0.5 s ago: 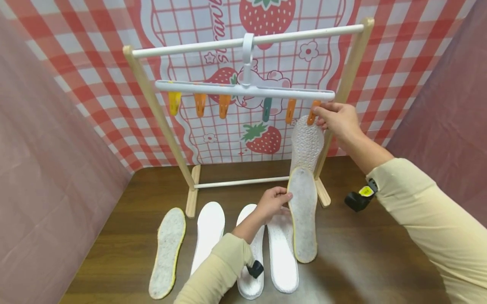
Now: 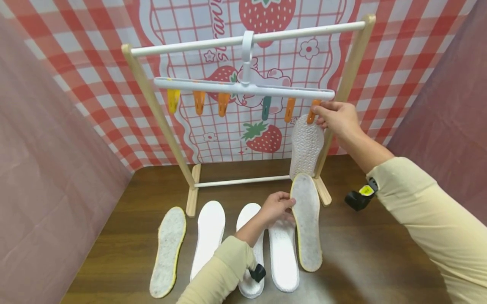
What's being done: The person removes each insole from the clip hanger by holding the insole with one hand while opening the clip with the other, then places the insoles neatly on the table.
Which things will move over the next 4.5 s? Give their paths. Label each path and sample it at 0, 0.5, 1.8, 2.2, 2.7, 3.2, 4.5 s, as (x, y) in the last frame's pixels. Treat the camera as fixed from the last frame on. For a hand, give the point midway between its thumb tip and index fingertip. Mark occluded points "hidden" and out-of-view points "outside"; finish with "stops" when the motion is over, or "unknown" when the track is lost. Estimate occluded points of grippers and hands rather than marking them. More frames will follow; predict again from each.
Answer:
grey insole with yellow edge: (307, 221) (312, 231) (315, 245) stops
white textured insole: (306, 149) (306, 149) (306, 149) (306, 149) (306, 149) (306, 149) (303, 164)
left hand: (299, 198) (306, 207) (306, 221) (303, 219) (298, 193) (286, 159) (299, 150)

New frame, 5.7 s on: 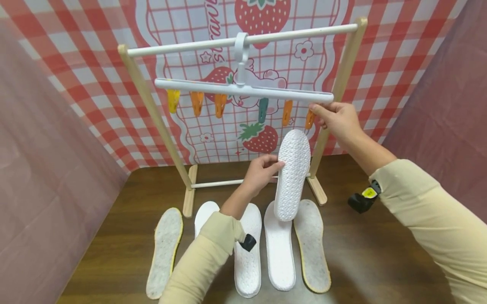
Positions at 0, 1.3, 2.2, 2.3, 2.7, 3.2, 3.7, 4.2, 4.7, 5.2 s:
white textured insole: (291, 175) (265, 187) (251, 195) (250, 196) (245, 196) (239, 197) (228, 201) (215, 207) (201, 212) (186, 217)
left hand: (288, 162) (261, 173) (247, 179) (247, 180) (242, 180) (235, 182) (225, 184) (210, 189) (197, 194) (183, 199)

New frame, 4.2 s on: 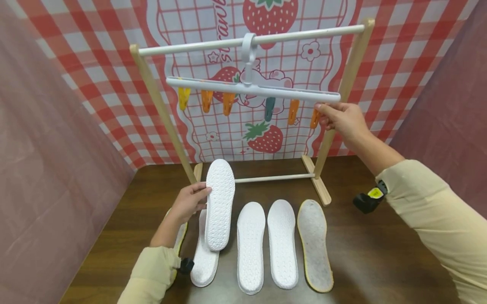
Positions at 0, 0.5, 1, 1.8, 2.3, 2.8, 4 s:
white textured insole: (219, 204) (205, 209) (191, 214) (163, 225) (151, 230) (145, 238) (141, 245)
left hand: (215, 187) (202, 192) (188, 196) (162, 205) (150, 210) (144, 217) (141, 225)

